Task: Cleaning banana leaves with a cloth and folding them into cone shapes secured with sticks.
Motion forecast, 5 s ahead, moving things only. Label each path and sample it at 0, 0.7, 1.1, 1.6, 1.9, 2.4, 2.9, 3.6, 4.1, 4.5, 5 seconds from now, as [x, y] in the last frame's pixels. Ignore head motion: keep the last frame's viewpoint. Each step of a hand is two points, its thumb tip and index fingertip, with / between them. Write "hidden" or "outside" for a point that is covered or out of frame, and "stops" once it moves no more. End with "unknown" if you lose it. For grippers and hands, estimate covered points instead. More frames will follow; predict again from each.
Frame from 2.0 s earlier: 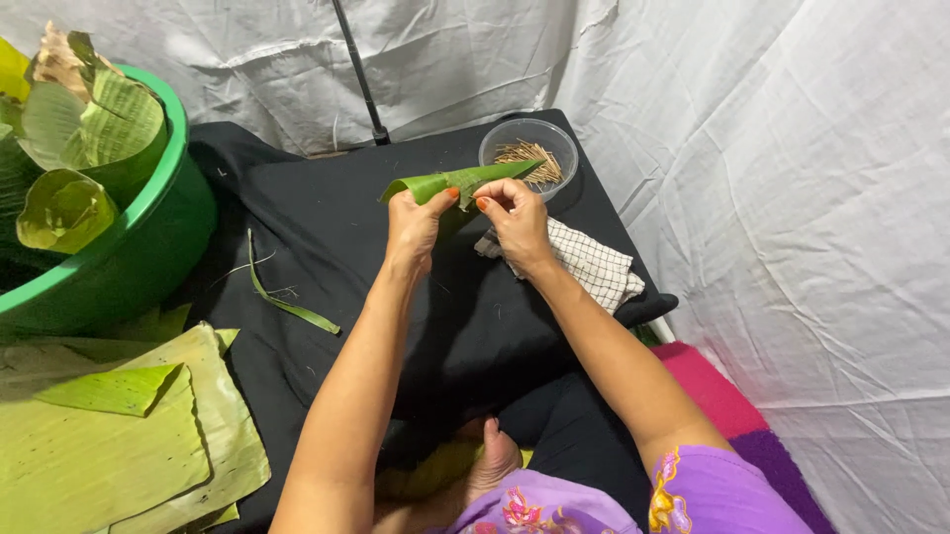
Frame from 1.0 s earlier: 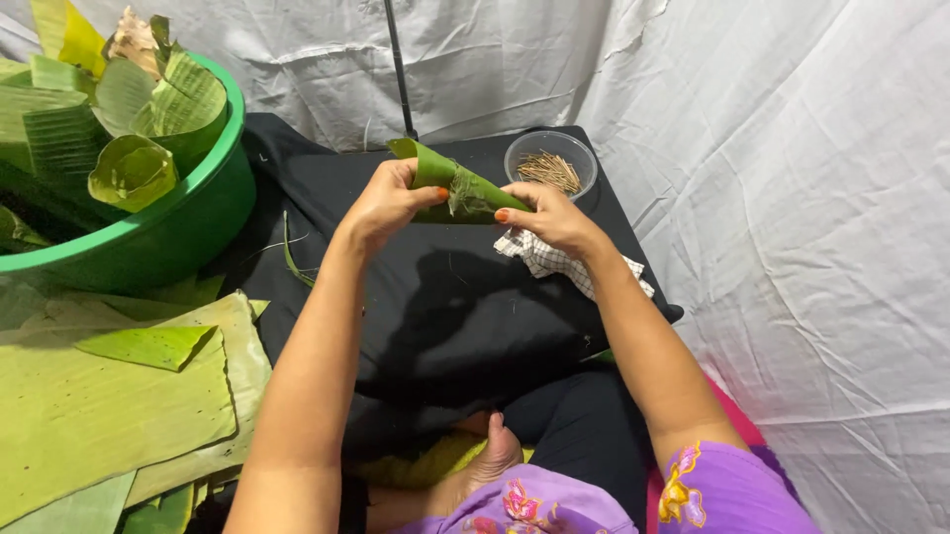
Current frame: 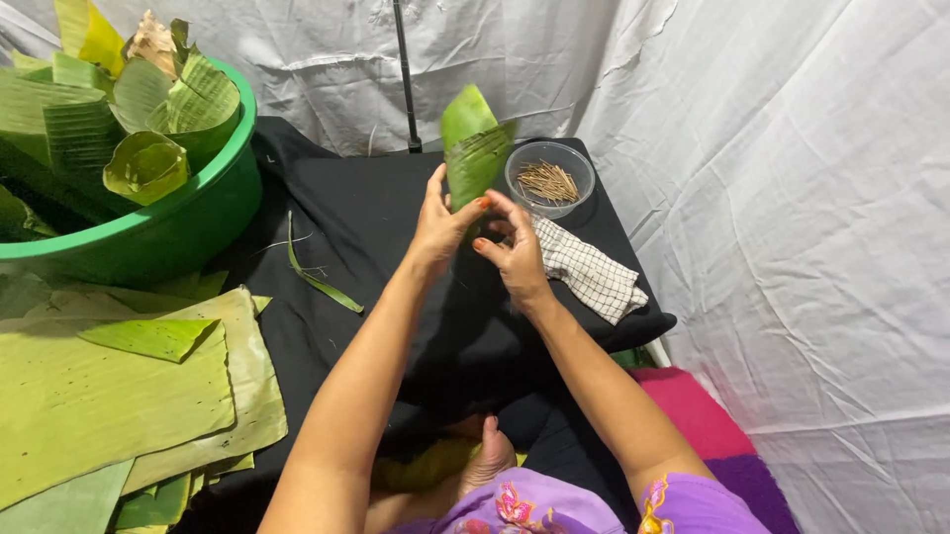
rolled banana leaf cone: [473, 160] [482, 230] [450, 234] [446, 251] [441, 258] [450, 263] [438, 250] [429, 249] [424, 241] [413, 236] [408, 247]
left hand: [491, 199]/[442, 164] [464, 290]/[452, 233] [411, 263]/[427, 265] [404, 272]/[437, 290] [393, 286]/[410, 263] [417, 326]/[418, 278] [390, 298]/[399, 273] [401, 296]/[385, 265] [357, 272]/[365, 264] [332, 267]/[350, 275] [327, 275]/[345, 281]
right hand: [470, 243]/[492, 193] [511, 226]/[512, 224] [506, 223]/[516, 188] [483, 246]/[492, 206] [468, 227]/[476, 222] [470, 221]/[471, 223] [449, 252]/[455, 251] [461, 231]/[466, 236] [464, 236]/[477, 205] [487, 219]/[474, 195] [442, 253]/[444, 236]

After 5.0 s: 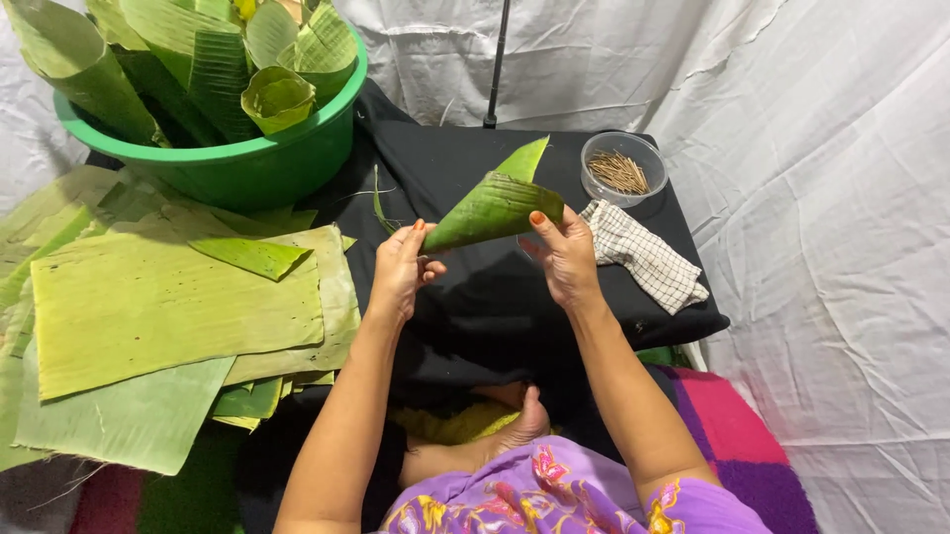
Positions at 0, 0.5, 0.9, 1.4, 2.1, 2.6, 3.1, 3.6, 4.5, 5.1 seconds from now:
rolled banana leaf cone: [497, 206] [469, 203] [410, 201] [254, 80] [216, 53] [232, 78] [175, 104] stops
rectangular light green banana leaf: [175, 303] [175, 303] [175, 303] [175, 303] [175, 303] [175, 303] [175, 303] [175, 303] [191, 298] [215, 300]
left hand: [421, 220]/[433, 230] [389, 225]/[390, 222] [311, 211]/[314, 214] [164, 112]/[182, 123] [177, 51]/[205, 73] [202, 48]/[199, 81] [116, 51]/[161, 85] [90, 120]/[122, 122] [136, 308]/[53, 280] [73, 300]/[70, 290]
right hand: [533, 214]/[536, 199] [530, 192]/[518, 182] [457, 186]/[452, 162] [313, 114]/[296, 73] [256, 48]/[245, 13] [274, 65]/[242, 43] [233, 110]/[207, 82] [270, 273]/[253, 238] [301, 256]/[311, 218] [345, 217]/[338, 223]

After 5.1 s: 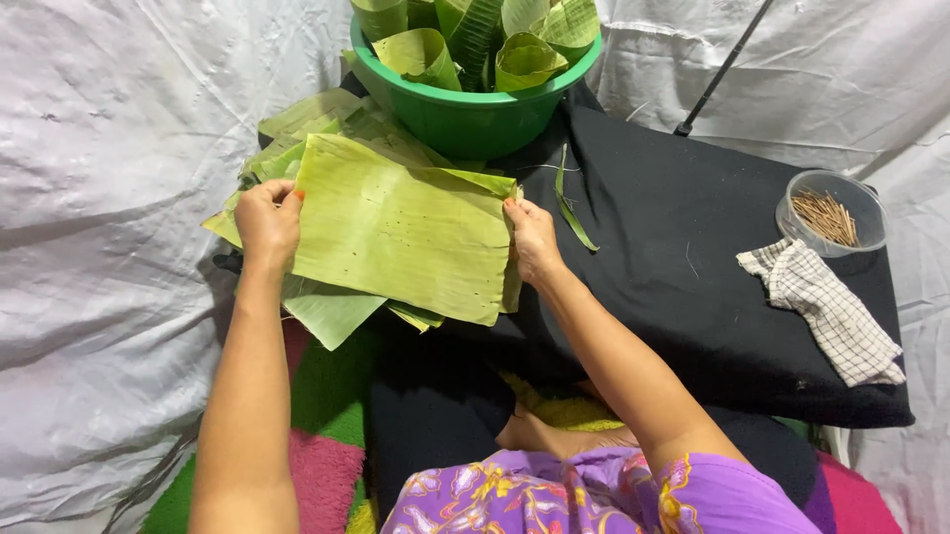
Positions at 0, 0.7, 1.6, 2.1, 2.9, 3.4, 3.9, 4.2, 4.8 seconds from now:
rectangular light green banana leaf: [401, 231] [555, 243] [659, 268] [681, 265] [663, 275] [692, 288] [684, 281] [684, 284] [673, 277]
white checkered cloth: [824, 307] [824, 307] [824, 307] [824, 308] [744, 286] [646, 268] [679, 273] [685, 278] [768, 298]
left hand: [302, 200]/[303, 192] [466, 211]/[468, 202] [557, 236]/[567, 224] [582, 246]/[601, 223] [581, 279]/[586, 249] [582, 279]/[585, 248] [581, 280]/[586, 250] [581, 280]/[586, 250] [595, 250]/[588, 243]
right hand: [512, 198]/[504, 202] [659, 221]/[652, 227] [764, 293]/[762, 274] [814, 307]/[813, 285] [704, 277]/[710, 259] [599, 263]/[601, 236] [620, 264]/[627, 236] [638, 270]/[645, 245] [720, 286]/[728, 259]

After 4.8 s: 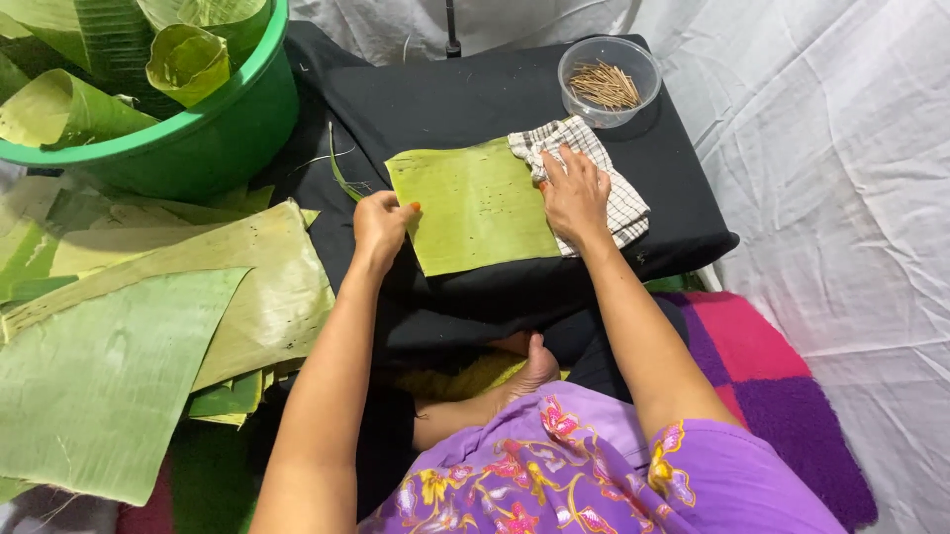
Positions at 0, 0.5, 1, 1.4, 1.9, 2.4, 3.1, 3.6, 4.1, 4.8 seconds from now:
rectangular light green banana leaf: [494, 205] [449, 110] [458, 180] [448, 184] [446, 211] [448, 209] [449, 209] [453, 203] [453, 184] [455, 203]
white checkered cloth: [583, 181] [590, 183] [592, 179] [446, 202] [466, 143] [470, 145] [455, 137] [473, 188] [438, 227] [479, 152]
left hand: [418, 208]/[410, 203] [372, 13]/[369, 13] [452, 262]/[468, 262] [435, 278]/[431, 272] [446, 282]/[452, 262] [445, 282]/[452, 262] [448, 284]/[454, 259] [445, 293]/[452, 262] [441, 292]/[447, 270] [443, 283]/[451, 265]
right hand: [546, 185]/[542, 155] [553, 185]/[552, 153] [560, 176]/[549, 159] [444, 223]/[435, 216] [428, 167]/[422, 147] [434, 161]/[428, 154] [427, 162]/[415, 143] [457, 216]/[431, 197] [430, 245]/[390, 239] [475, 166]/[441, 148]

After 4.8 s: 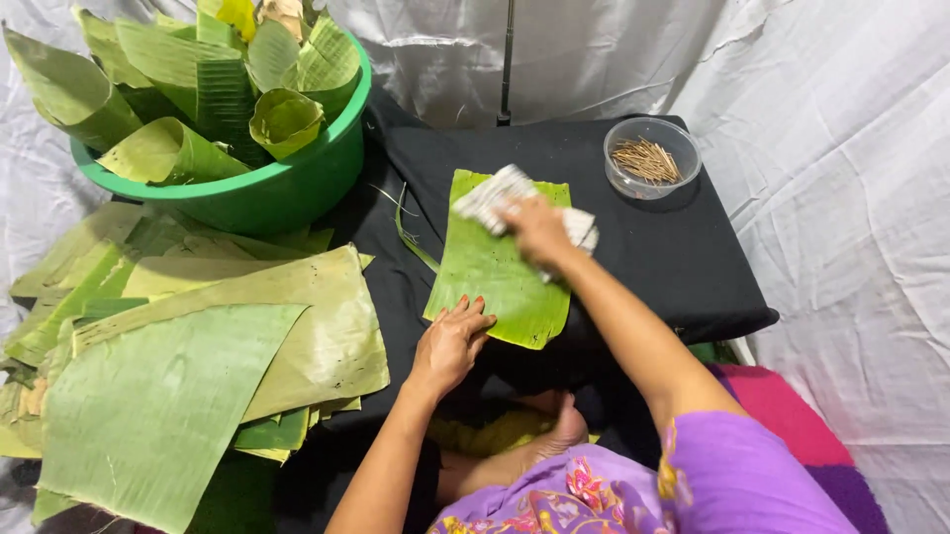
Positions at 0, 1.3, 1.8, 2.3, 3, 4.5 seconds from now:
rectangular light green banana leaf: [503, 264] [555, 254] [560, 254] [536, 249] [549, 261] [538, 264]
white checkered cloth: [525, 217] [522, 278] [549, 257] [679, 253] [714, 260] [714, 260]
left hand: [485, 340]/[494, 322] [463, 282]/[459, 245] [473, 280]/[460, 243] [462, 267]/[458, 228] [452, 269]/[446, 227] [469, 252]/[472, 249]
right hand: [519, 228]/[490, 210] [493, 264]/[476, 250] [518, 223]/[508, 231] [669, 233]/[654, 225] [627, 197]/[624, 193] [573, 257]/[572, 225]

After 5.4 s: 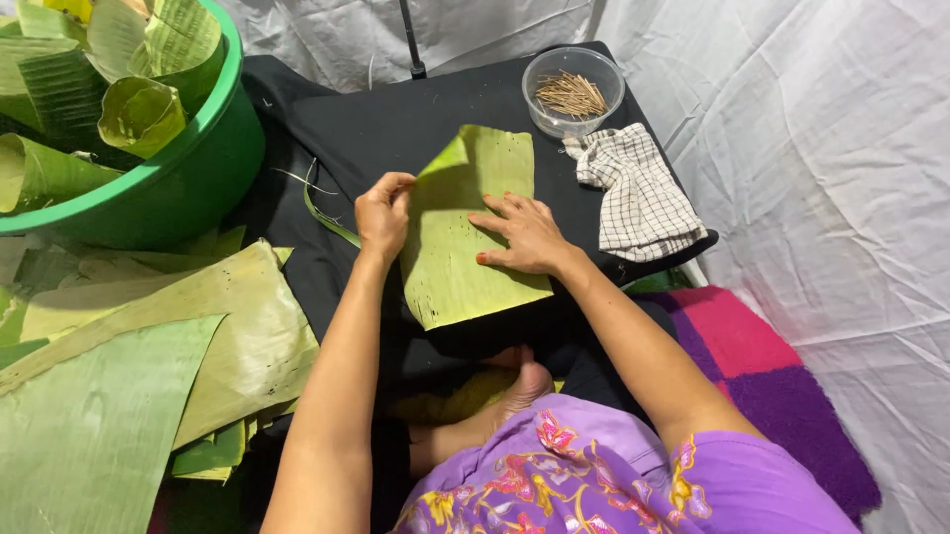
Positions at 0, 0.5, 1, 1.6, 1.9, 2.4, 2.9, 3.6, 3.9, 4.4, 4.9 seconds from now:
rectangular light green banana leaf: [471, 233] [478, 240] [480, 233] [484, 238] [484, 236] [483, 223] [478, 216] [491, 235] [493, 236] [477, 225] [465, 245]
left hand: [406, 196]/[416, 181] [430, 209]/[442, 203] [409, 229]/[419, 200] [411, 237]/[420, 213] [418, 229]/[424, 214] [410, 218]/[414, 206] [404, 219]/[406, 204] [403, 233]/[411, 209] [414, 231]/[416, 213] [400, 226]/[401, 207] [384, 219]/[381, 202]
right hand: [477, 258]/[472, 219] [491, 200]/[489, 202] [496, 222]/[489, 209] [505, 221]/[497, 213] [505, 219]/[499, 212] [505, 187]/[557, 152] [527, 156]/[552, 154] [515, 196]/[505, 172] [497, 208]/[487, 181] [516, 213]/[512, 192] [495, 213]/[502, 157]

